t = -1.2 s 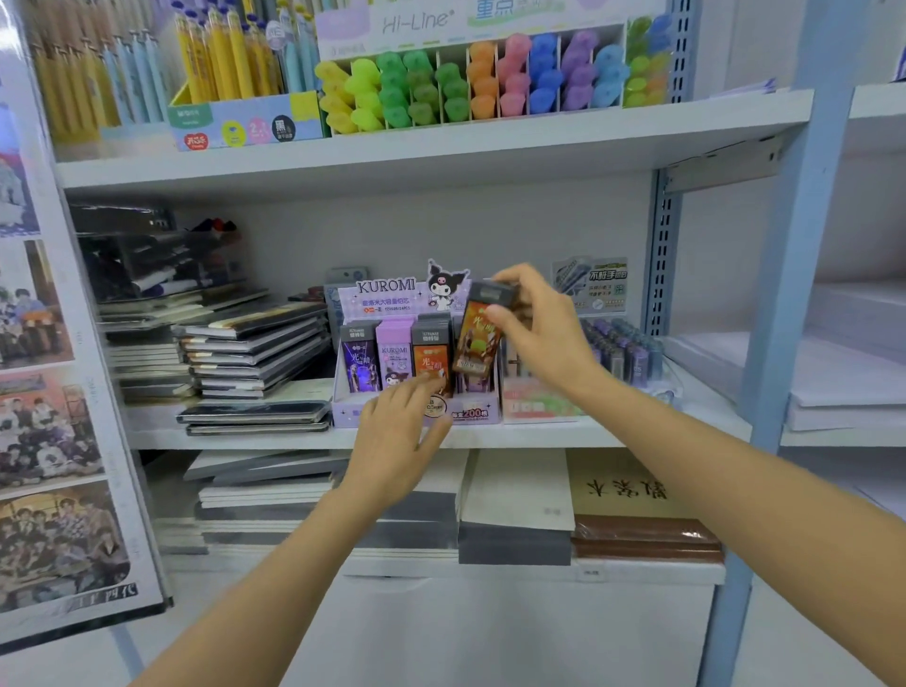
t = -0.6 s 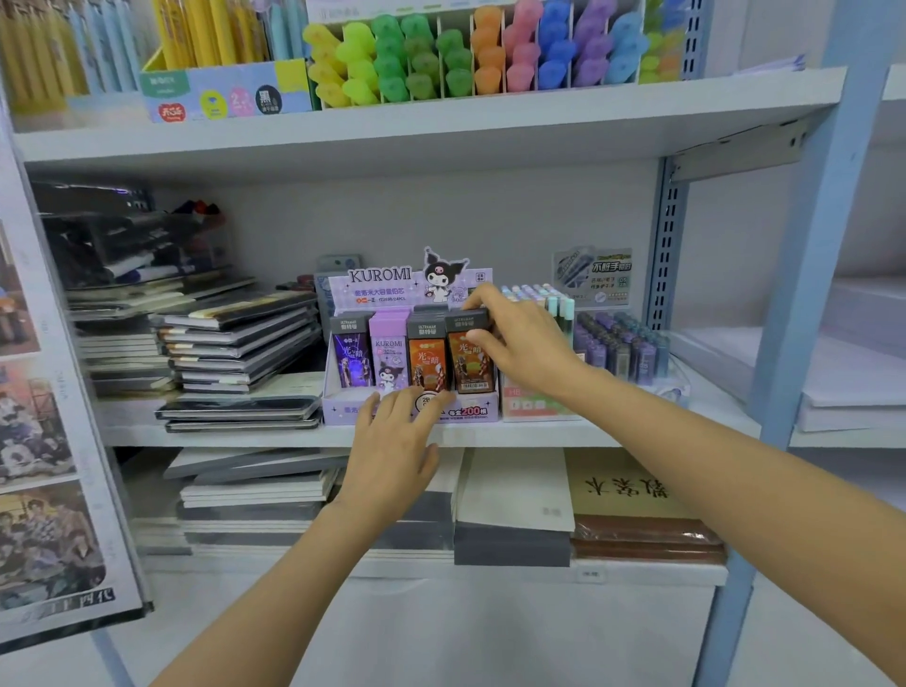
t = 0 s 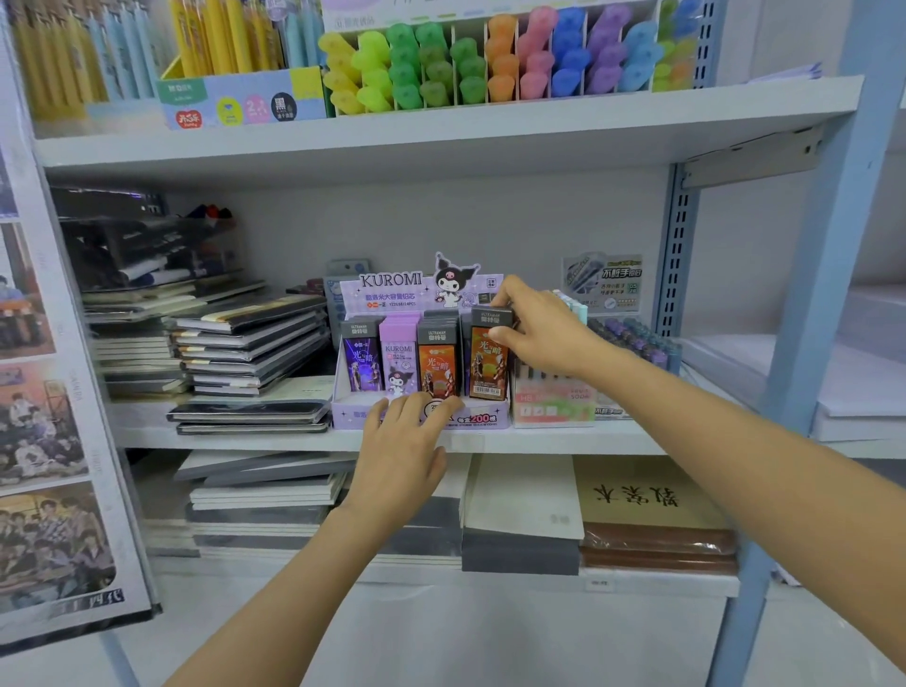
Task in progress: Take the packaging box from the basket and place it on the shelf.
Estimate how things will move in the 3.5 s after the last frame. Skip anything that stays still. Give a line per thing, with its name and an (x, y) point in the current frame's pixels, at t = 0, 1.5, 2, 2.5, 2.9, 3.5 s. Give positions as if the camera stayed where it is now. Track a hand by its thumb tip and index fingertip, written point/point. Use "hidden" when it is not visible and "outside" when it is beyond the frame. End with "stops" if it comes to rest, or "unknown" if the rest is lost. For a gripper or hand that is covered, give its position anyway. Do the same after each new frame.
left hand: (437, 441)/(454, 395) (452, 363)/(446, 306) (404, 372)/(376, 299) (409, 366)/(396, 287) (443, 367)/(415, 294) (482, 415)/(478, 371)
right hand: (486, 329)/(495, 313) (478, 362)/(474, 326) (406, 359)/(423, 308) (427, 358)/(429, 307) (439, 358)/(448, 318) (533, 367)/(535, 319)

